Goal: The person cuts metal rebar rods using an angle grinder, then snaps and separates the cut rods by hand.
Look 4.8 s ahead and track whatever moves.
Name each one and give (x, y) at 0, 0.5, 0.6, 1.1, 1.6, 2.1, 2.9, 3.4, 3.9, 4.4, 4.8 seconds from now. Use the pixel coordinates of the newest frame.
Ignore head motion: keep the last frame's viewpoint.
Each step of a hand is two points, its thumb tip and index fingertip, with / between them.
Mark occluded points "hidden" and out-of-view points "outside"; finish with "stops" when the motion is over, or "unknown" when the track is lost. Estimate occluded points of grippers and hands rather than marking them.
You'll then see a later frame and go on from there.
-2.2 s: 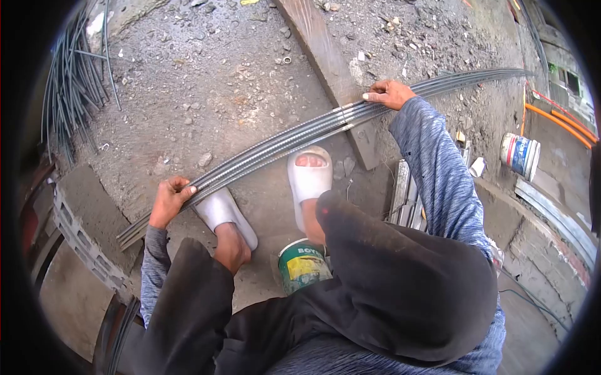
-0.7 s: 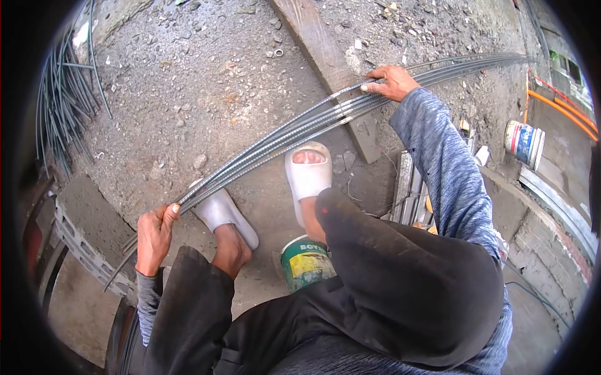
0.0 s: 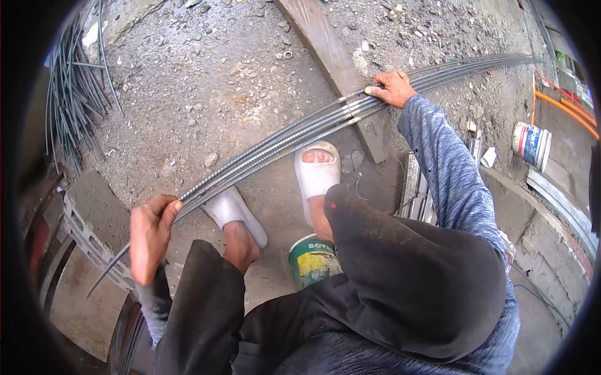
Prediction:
short ribbed rebar piece: (218, 172) (222, 170) (208, 172) (229, 159) (262, 150) (255, 156) (133, 233) hidden hidden hidden hidden
left hand: (179, 205)/(175, 205) (160, 220)/(150, 225) (142, 223)/(130, 226) (169, 202)/(160, 208) (165, 224)/(157, 228) (192, 224)/(188, 228) (95, 181)/(106, 180) (54, 165)/(50, 161) (201, 195)/(196, 193) (201, 191)/(198, 192) (198, 193)/(191, 193)
right hand: (365, 92)/(375, 88) (365, 93)/(375, 88) (365, 92)/(375, 89) (367, 91)/(377, 88) (363, 93)/(370, 88) (362, 93)/(370, 87) (371, 92)/(378, 85) (372, 93)/(378, 86) (372, 93)/(378, 84) (378, 108)/(383, 94) (377, 105)/(379, 90)

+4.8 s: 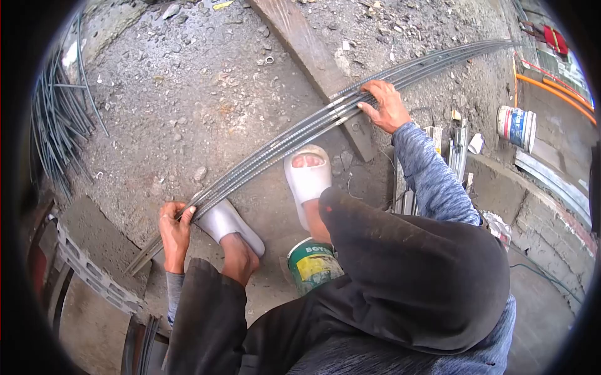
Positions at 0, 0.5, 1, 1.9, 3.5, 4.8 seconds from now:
short ribbed rebar piece: (230, 172) (233, 175) (233, 173) (212, 199) hidden (78, 169)
left hand: (191, 209)/(184, 210) (187, 212)/(182, 218) (189, 209)/(185, 222) (176, 255)/(167, 260) unknown
right hand: (362, 104)/(364, 89) (358, 97)/(364, 83) (350, 99)/(355, 80) (345, 100)/(355, 87) unknown

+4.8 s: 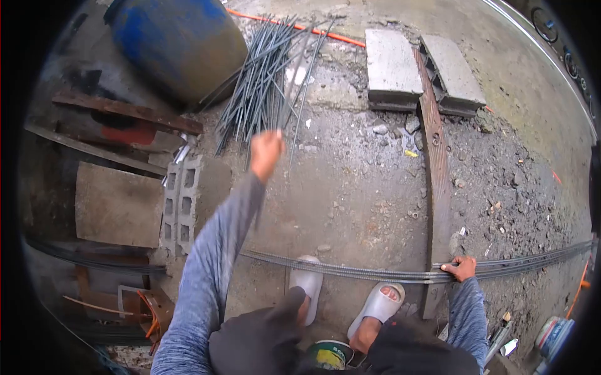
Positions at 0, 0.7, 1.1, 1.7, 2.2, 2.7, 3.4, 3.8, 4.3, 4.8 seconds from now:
short ribbed rebar piece: hidden hidden (341, 267) (348, 269) (348, 270) (366, 275) (377, 276) hidden hidden hidden
bundle of long rebar rods: (437, 277) (437, 277) (437, 277) (437, 277) (435, 277) (441, 279) (446, 281) (448, 275) (464, 266) (447, 283)
left hand: (280, 133)/(279, 138) (297, 264)/(291, 257) (300, 262)/(290, 261) (300, 261)/(291, 259) (293, 262)/(283, 260) (286, 267)/(275, 262) (285, 277)/(269, 276) (280, 260)/(272, 257) (288, 254)/(266, 249) (286, 276)/(269, 275)
right hand: (442, 269)/(453, 267) (443, 268)/(455, 265) (441, 270)/(453, 258) (441, 277)/(454, 258) (442, 277)/(455, 259) (448, 283)/(460, 277) (452, 286)/(465, 281) (454, 279)/(467, 273) (463, 272)/(479, 266) (454, 290)/(469, 285)

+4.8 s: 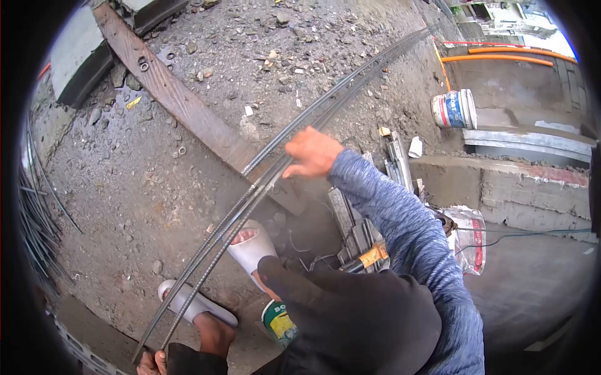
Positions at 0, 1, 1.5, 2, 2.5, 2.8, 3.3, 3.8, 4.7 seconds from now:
short ribbed rebar piece: hidden hidden hidden hidden (180, 270) (179, 266) (176, 275) (176, 302) (379, 371)
bundle of long rebar rods: (274, 178) (274, 184) (256, 172) (260, 181) (257, 179) (264, 173) stops
left hand: (157, 344)/(156, 353) (161, 347)/(153, 347) (137, 340)/(129, 342) (158, 332)/(156, 346) (156, 315)/(152, 330) (155, 313)/(150, 328) (152, 329)/(150, 349) (145, 356)/outside unknown
right hand: (287, 179)/(301, 156) (284, 186)/(298, 162) (271, 165)/(283, 143) (265, 172)/(275, 152) (254, 177)/(254, 145) (251, 177)/(256, 146) (248, 177)/(256, 146) (244, 172)/(247, 139) (243, 169)/(246, 140)

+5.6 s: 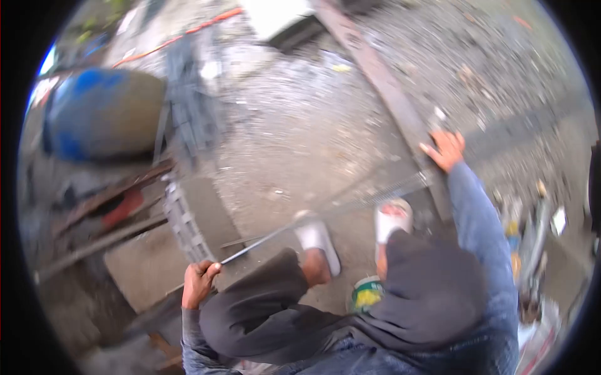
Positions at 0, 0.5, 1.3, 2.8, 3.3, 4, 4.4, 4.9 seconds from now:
short ribbed rebar piece: (246, 250) (237, 211) hidden hidden hidden hidden hidden hidden
left hand: (220, 264)/(217, 271) (234, 178)/(243, 184) (307, 224)/(304, 217) (301, 218)/(294, 220) (306, 212)/(300, 220) (308, 214)/(299, 221) (308, 214)/(298, 222) (305, 229)/(291, 240)
right hand: (424, 150)/(432, 134) (425, 148)/(432, 134) (426, 146)/(434, 134) (436, 165)/(442, 150) (428, 170)/(437, 142) stops

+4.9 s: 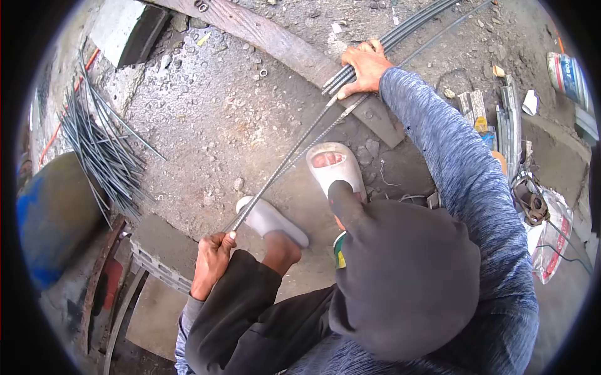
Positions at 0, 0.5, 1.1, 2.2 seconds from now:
short ribbed rebar piece: (258, 197) (232, 220) (194, 226) (102, 197)
left hand: (234, 233)/(230, 248) (214, 250)/(205, 263) (189, 252)/(169, 256) (98, 188)/(101, 191)
right hand: (342, 100)/(345, 65) (341, 98)/(345, 65) (340, 98)/(344, 64) (336, 76)/(348, 65)

